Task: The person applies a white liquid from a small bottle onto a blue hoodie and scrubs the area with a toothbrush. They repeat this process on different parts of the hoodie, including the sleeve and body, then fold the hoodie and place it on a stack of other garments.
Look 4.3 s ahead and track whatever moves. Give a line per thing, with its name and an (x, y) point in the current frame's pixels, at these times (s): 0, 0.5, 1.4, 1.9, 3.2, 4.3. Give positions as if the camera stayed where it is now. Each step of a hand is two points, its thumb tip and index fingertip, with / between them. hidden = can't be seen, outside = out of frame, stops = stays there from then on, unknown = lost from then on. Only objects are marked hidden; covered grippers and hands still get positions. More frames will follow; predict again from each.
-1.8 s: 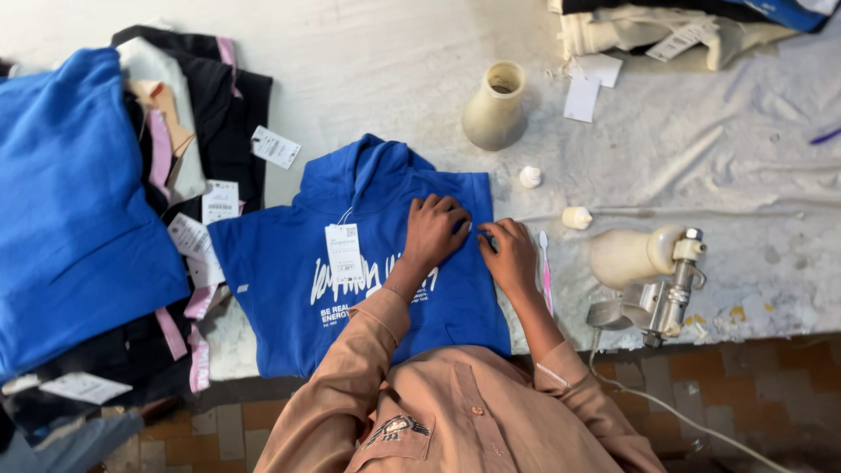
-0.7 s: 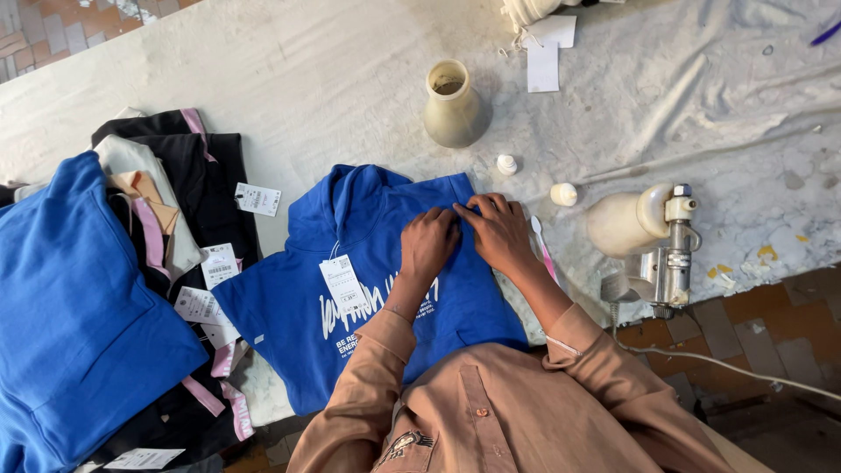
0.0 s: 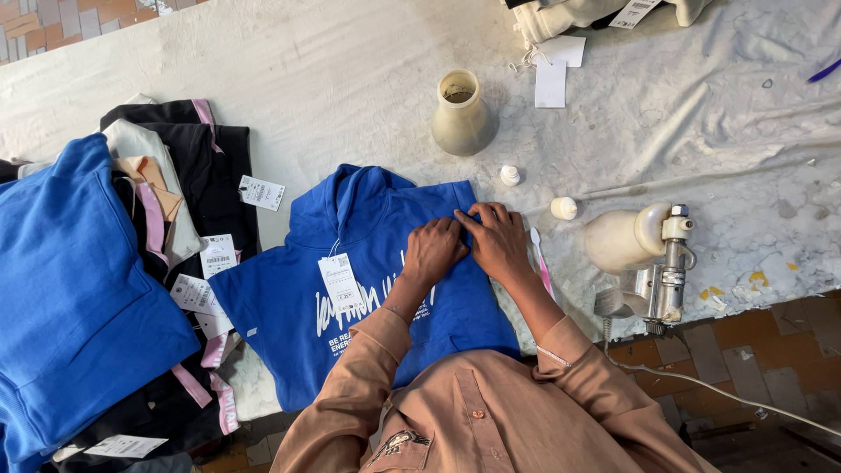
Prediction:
left hand: (461, 244)/(454, 232) (467, 292)/(467, 286) (447, 217)/(437, 203) (436, 220)/(423, 198) (449, 261)/(426, 215) (440, 277)/(423, 241)
right hand: (478, 232)/(457, 214) (484, 276)/(478, 253) (514, 296)/(518, 293) (518, 273)/(518, 264) (456, 255)/(455, 223) (471, 244)/(483, 235)

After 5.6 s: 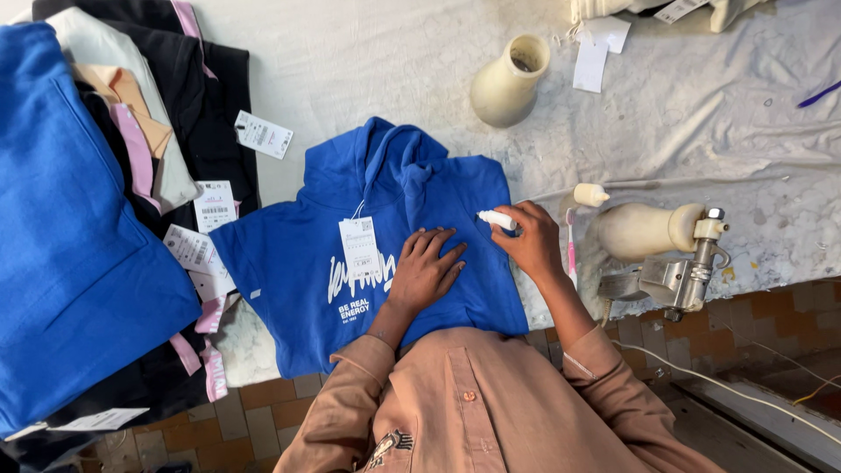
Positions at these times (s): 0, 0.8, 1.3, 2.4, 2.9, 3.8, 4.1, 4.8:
pink and white toothbrush: (572, 250) (572, 250) (572, 250) (570, 231) (495, 239) (496, 222) (505, 221) (508, 229)
small white dropper bottle: (499, 219) (487, 224) (486, 228) (545, 167) stops
left hand: (462, 265)/(462, 247) (460, 266)/(462, 247) (459, 267)/(462, 248) (483, 241)/(464, 197) (480, 254)/(448, 193) (480, 259)/(448, 187) (478, 262)/(462, 187) (477, 261)/(462, 186)
right hand: (494, 227)/(497, 210) (480, 234)/(482, 216) (480, 235)/(485, 219) (564, 255)/(586, 237) (495, 249)/(483, 233) (500, 227)/(487, 215) (506, 226)/(495, 213) (499, 232)/(491, 217)

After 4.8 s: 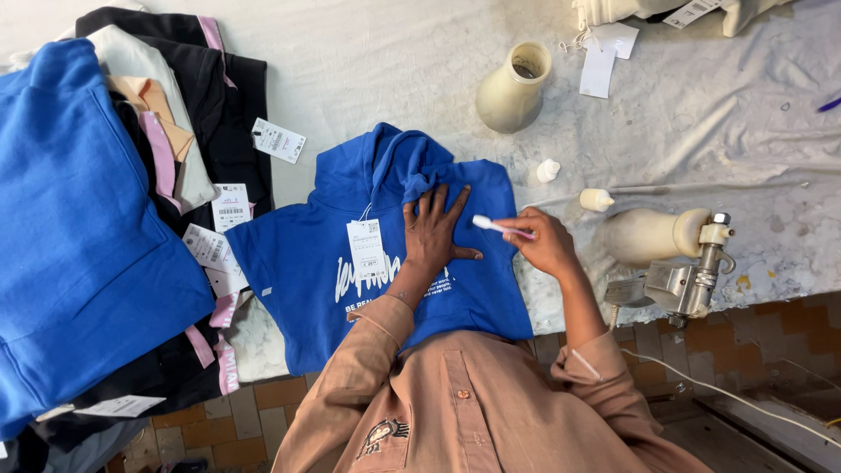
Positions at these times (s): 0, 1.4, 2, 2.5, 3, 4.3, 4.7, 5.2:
pink and white toothbrush: (513, 231) (507, 204) (510, 229) (506, 244) (516, 214) (488, 249) (490, 243) (525, 240)
left hand: (480, 263)/(466, 188) (483, 262)/(447, 183) (475, 275)/(479, 247) (474, 276)/(479, 247) (473, 275)/(478, 248) (470, 283)/(474, 256) (470, 285)/(472, 259) (369, 309)/(362, 303)
right hand: (502, 234)/(494, 219) (501, 214)/(496, 198) (503, 233)/(500, 217) (505, 238)/(496, 222) (516, 224)/(505, 209) (485, 244)/(476, 225) (498, 229)/(488, 215) (534, 247)/(533, 221)

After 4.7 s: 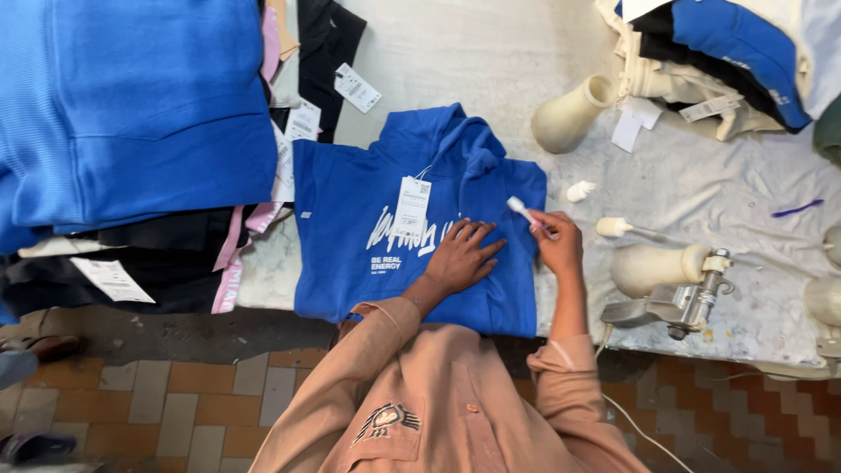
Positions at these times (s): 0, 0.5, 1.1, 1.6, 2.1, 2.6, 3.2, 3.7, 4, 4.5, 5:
blue hoodie with white print: (420, 223) (420, 223) (434, 232) (430, 233) (435, 225) (433, 205) (439, 246) (439, 244) (451, 236) stops
pink and white toothbrush: (536, 222) (560, 233) (571, 239) stops
left hand: (500, 261)/(509, 239) (409, 252)/(406, 243) (318, 242)/(330, 242) (307, 231)/(298, 224) (330, 144)/(333, 145) (351, 241)/(329, 220) (309, 341)/(297, 349) (321, 237)/(335, 251) (348, 190)/(372, 181) (350, 189)/(350, 177) (393, 208)/(356, 187)
right hand: (535, 221)/(530, 205) (556, 249)/(562, 225) (540, 260)/(552, 249) (546, 262)/(558, 258) (563, 191)/(561, 197) (519, 265)/(540, 256) (540, 367)/(543, 358) (407, 181)/(411, 175) (497, 159)/(502, 157) (485, 164)/(491, 161) (474, 159)/(480, 158)

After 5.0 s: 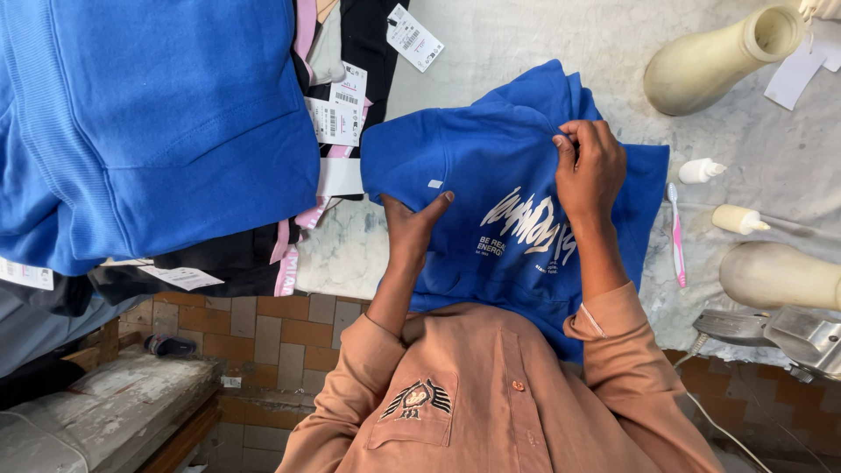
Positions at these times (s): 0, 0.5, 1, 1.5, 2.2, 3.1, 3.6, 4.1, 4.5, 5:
blue hoodie with white print: (515, 210) (502, 221) (521, 213) (522, 201) (525, 197) stops
small white dropper bottle: (699, 171) (699, 171) (708, 162) (499, 227) (481, 219) (476, 208) (464, 210) (470, 213) (476, 212) (468, 216)
left hand: (449, 197)/(407, 168) (438, 203)/(394, 169) (420, 214)/(410, 178) (432, 228)/(417, 197) (434, 227)/(421, 199) (446, 221)/(430, 187) (444, 222)/(426, 181) (440, 219)/(434, 191) (422, 212)/(420, 183) (426, 209)/(423, 184)
right hand: (555, 135)/(563, 133) (671, 226)/(681, 222) (700, 152)/(717, 143) (484, 233)/(500, 217) (471, 225)/(476, 205) (465, 214)/(466, 195) (452, 219)/(455, 199) (459, 221)/(461, 200) (467, 219)/(473, 197) (456, 223)/(460, 200)

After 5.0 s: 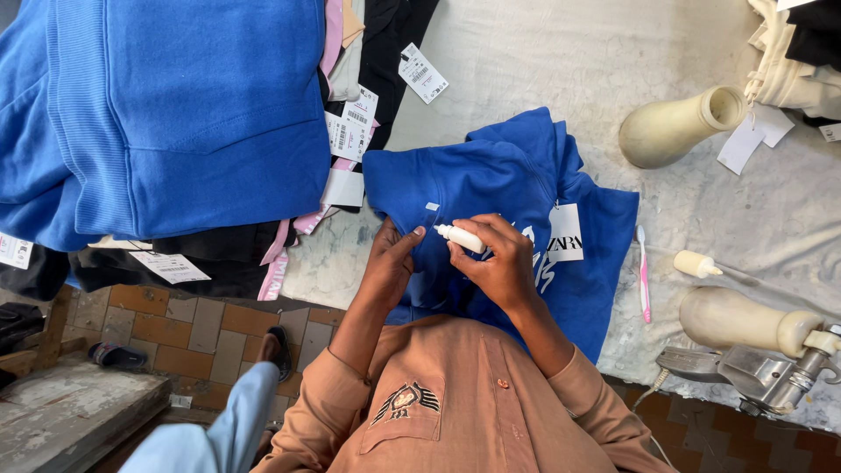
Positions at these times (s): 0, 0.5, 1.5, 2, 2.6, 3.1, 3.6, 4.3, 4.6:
blue hoodie with white print: (510, 223) (510, 223) (504, 227) (505, 241) (501, 245) (501, 232) stops
pink and white toothbrush: (644, 273) (644, 273) (644, 273) (644, 273) (700, 299) (540, 259) (496, 244) (505, 227) (495, 227)
small white dropper bottle: (461, 238) (472, 235) (449, 231) (675, 228) (690, 223) stops
small cream dropper bottle: (695, 264) (695, 264) (695, 264) (702, 272) (710, 282) (661, 279) stops
left hand: (422, 228)/(419, 205) (420, 230)/(420, 206) (431, 230)/(436, 219) (422, 230)/(424, 211) (427, 242)/(425, 221) (433, 238)/(431, 215) (436, 245)/(437, 222) (431, 248)/(432, 218) (427, 249)/(429, 218)
right hand: (449, 244)/(456, 222) (462, 241)/(468, 221) (439, 235)/(446, 213) (665, 220)/(705, 217) (659, 245)/(712, 243) (523, 254)/(520, 234) (485, 239)/(472, 220) (482, 224)/(475, 209) (480, 229)/(469, 215)

